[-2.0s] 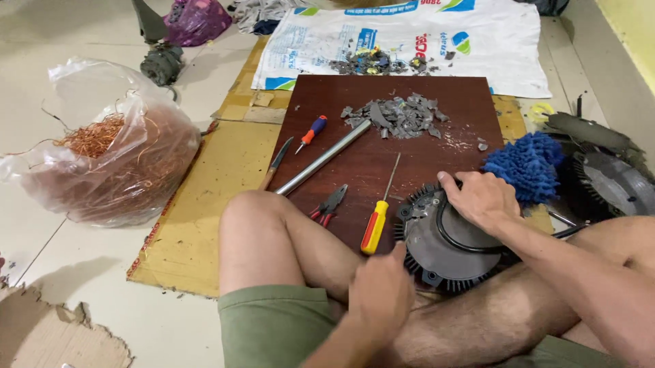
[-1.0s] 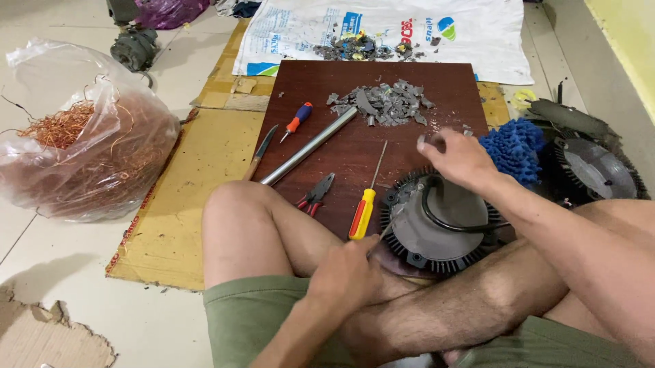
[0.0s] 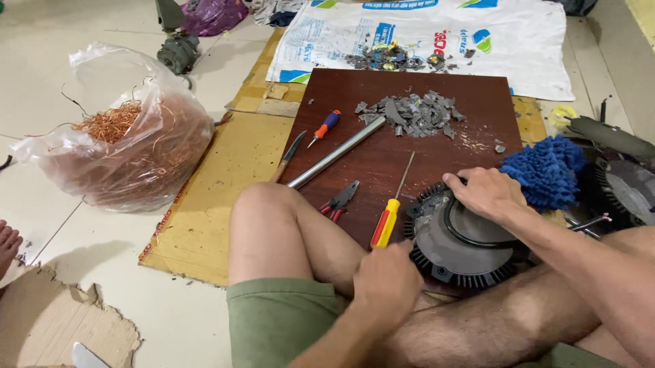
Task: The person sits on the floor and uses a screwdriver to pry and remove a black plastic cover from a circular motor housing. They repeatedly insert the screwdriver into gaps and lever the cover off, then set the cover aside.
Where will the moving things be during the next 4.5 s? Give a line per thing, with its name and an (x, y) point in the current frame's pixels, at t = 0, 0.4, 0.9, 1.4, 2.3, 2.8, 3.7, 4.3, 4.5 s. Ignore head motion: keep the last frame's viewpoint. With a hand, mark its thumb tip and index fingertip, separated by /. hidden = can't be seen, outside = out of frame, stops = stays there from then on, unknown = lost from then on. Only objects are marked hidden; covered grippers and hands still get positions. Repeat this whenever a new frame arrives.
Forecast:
dark-handled screwdriver: (411, 243) (419, 246) (412, 243) (404, 247) (418, 243) (425, 241) (407, 236) hidden hidden
left hand: (403, 269)/(408, 264) (416, 275)/(416, 249) (404, 268)/(409, 247) (393, 267)/(405, 252) (417, 265)/(415, 261) (426, 274)/(424, 246) (390, 255)/(399, 248) (409, 227)/(410, 233) (402, 266)/(405, 260)
right hand: (445, 175)/(456, 180) (447, 177)/(460, 179) (428, 215)/(431, 208) (436, 173)/(452, 174) (443, 177)/(454, 186) (449, 178)/(463, 180) (457, 170)/(468, 166) (451, 174)/(459, 182) (453, 174)/(463, 179)

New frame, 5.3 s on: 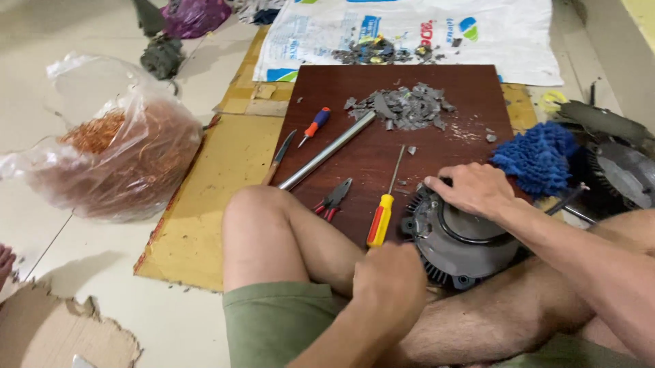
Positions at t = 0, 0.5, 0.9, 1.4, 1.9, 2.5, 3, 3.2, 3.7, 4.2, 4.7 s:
round black finned motor housing with gray face and cable: (464, 232) (465, 228) (458, 227) (460, 228) (464, 231) (468, 223) (468, 224) (468, 219) stops
dark-handled screwdriver: hidden (409, 245) (393, 263) (402, 251) (412, 238) (426, 233) (424, 226) (423, 223) (422, 215) hidden hidden
small gray plastic fragment: hidden hidden hidden (421, 145) (427, 157) stops
left hand: (406, 273)/(409, 274) (399, 278)/(405, 248) (381, 292)/(390, 270) (390, 270)/(404, 256) (412, 251)/(411, 255) (426, 253)/(430, 249) (442, 253)/(438, 235) (446, 249)/(437, 218) (424, 234)/(423, 233) (403, 237)/(403, 240) (431, 236)/(429, 239)
right hand: (424, 178)/(436, 179) (432, 173)/(443, 173) (419, 223)/(416, 193) (426, 160)/(440, 147) (456, 174)/(475, 194) (476, 166)/(489, 186) (475, 167)/(489, 188) (479, 166)/(493, 184) (483, 167)/(496, 178) (470, 168)/(481, 178) (471, 163)/(481, 172)

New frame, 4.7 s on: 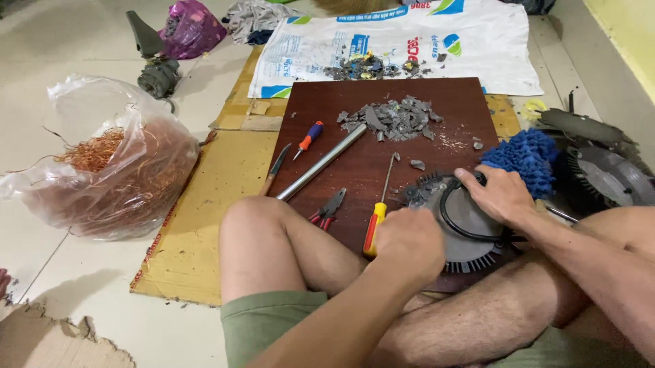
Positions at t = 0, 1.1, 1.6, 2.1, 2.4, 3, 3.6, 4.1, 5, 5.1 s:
dark-handled screwdriver: hidden hidden (400, 227) (402, 230) (404, 232) (407, 229) (394, 250) (392, 250) stops
left hand: (423, 239)/(422, 242) (406, 253)/(406, 248) (392, 260)/(396, 232) (420, 233)/(418, 223) (405, 262)/(401, 237) (398, 261)/(398, 259) (381, 292)/(388, 254) stops
right hand: (460, 168)/(470, 177) (455, 171)/(465, 180) (468, 164)/(483, 179) (455, 172)/(470, 177) (455, 168)/(473, 172) (452, 173)/(463, 178) (397, 222)/(424, 211) (406, 219)/(418, 210) (405, 209)/(422, 199) (408, 202)/(427, 198)

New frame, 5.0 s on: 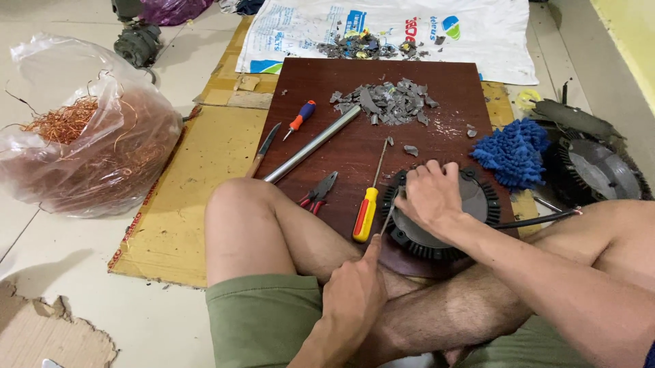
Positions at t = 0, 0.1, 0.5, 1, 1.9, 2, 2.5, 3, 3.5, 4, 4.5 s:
dark-handled screwdriver: (381, 233) (381, 233) (381, 231) (382, 233) (381, 232) (381, 230) (378, 225) (378, 226) (368, 229) (397, 217) (404, 200)
left hand: (366, 277)/(376, 238) (366, 277)/(375, 238) (364, 275)/(376, 235) (367, 276)/(376, 238) (366, 278)/(376, 236) (366, 276)/(377, 235) (362, 258)/(375, 229) (362, 261)/(374, 242) (369, 253)/(368, 238) (387, 232)/(401, 227) (401, 223)/(404, 219)
right hand: (397, 195)/(415, 186) (400, 189)/(420, 185) (408, 185)/(422, 180) (405, 183)/(420, 182) (409, 185)/(420, 185) (411, 182)/(425, 183) (425, 173)/(435, 181) (420, 117)/(429, 128) (443, 166)/(462, 167) (440, 166)/(447, 156) (439, 163)/(441, 154)

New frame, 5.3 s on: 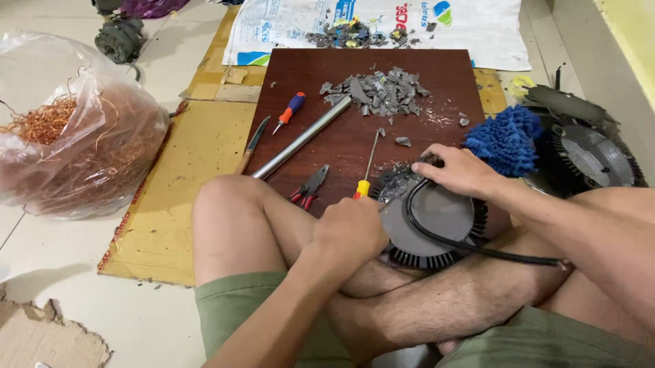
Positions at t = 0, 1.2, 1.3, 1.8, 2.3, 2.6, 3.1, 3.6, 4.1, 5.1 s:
round black finned motor housing with gray face and cable: (428, 216) (420, 222) (418, 220) (418, 215) (422, 215) (423, 213) (429, 209) (433, 205) (435, 210) (430, 187)
dark-handled screwdriver: (384, 206) hidden hidden (350, 228) (368, 230) (368, 233) (380, 232) (384, 228) (376, 241) (384, 219)
left hand: (376, 224)/(373, 220) (346, 222)/(345, 222) (346, 237)/(347, 235) (336, 237)/(348, 234) (357, 252)/(364, 247) (355, 259)/(361, 254) (376, 264)/(375, 235) (384, 265)/(378, 230) (372, 266)/(372, 245) (383, 231)/(389, 224)
right hand: (412, 167)/(420, 163) (397, 164)/(400, 170) (400, 164)/(401, 169) (400, 164)/(401, 170) (404, 162)/(405, 170) (408, 163)/(405, 169) (413, 155)/(411, 160) (420, 154)/(416, 161) (408, 161)/(435, 157) (419, 137)/(444, 137)

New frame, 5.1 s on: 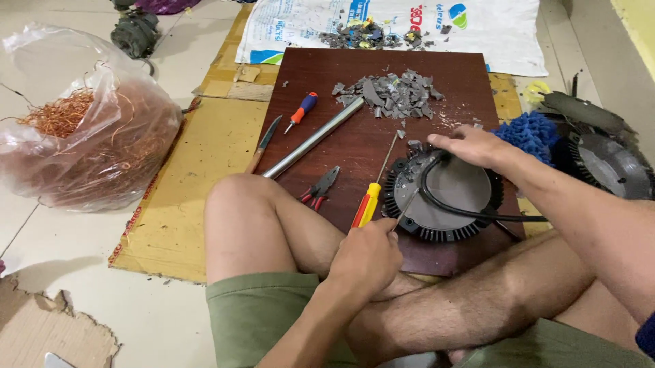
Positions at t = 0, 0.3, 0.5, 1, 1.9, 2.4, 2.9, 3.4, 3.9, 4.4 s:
round black finned motor housing with gray face and cable: (442, 192) (450, 205) (453, 210) (461, 174) (448, 198) (447, 195) (447, 199) (459, 195) stops
dark-handled screwdriver: (396, 223) (393, 228) (398, 224) (400, 204) (429, 197) (425, 209) (428, 190) (470, 182) (454, 208) (443, 194)
left hand: (394, 235)/(400, 228) (389, 236)/(396, 228) (395, 233)/(403, 224) (407, 212)/(410, 195) (412, 208)/(420, 214) (422, 220)/(430, 214) (413, 202)/(428, 201) (447, 189)/(444, 189) (452, 218)/(457, 207) (435, 207)/(444, 203)
right hand: (432, 141)/(457, 142) (421, 172)/(452, 180) (455, 162)/(462, 167) (485, 145)/(484, 142) (470, 152)/(479, 161) (477, 147)/(486, 162) (474, 146)/(474, 158) (480, 150)/(481, 159) (486, 147)/(494, 159) (488, 146)/(495, 160)

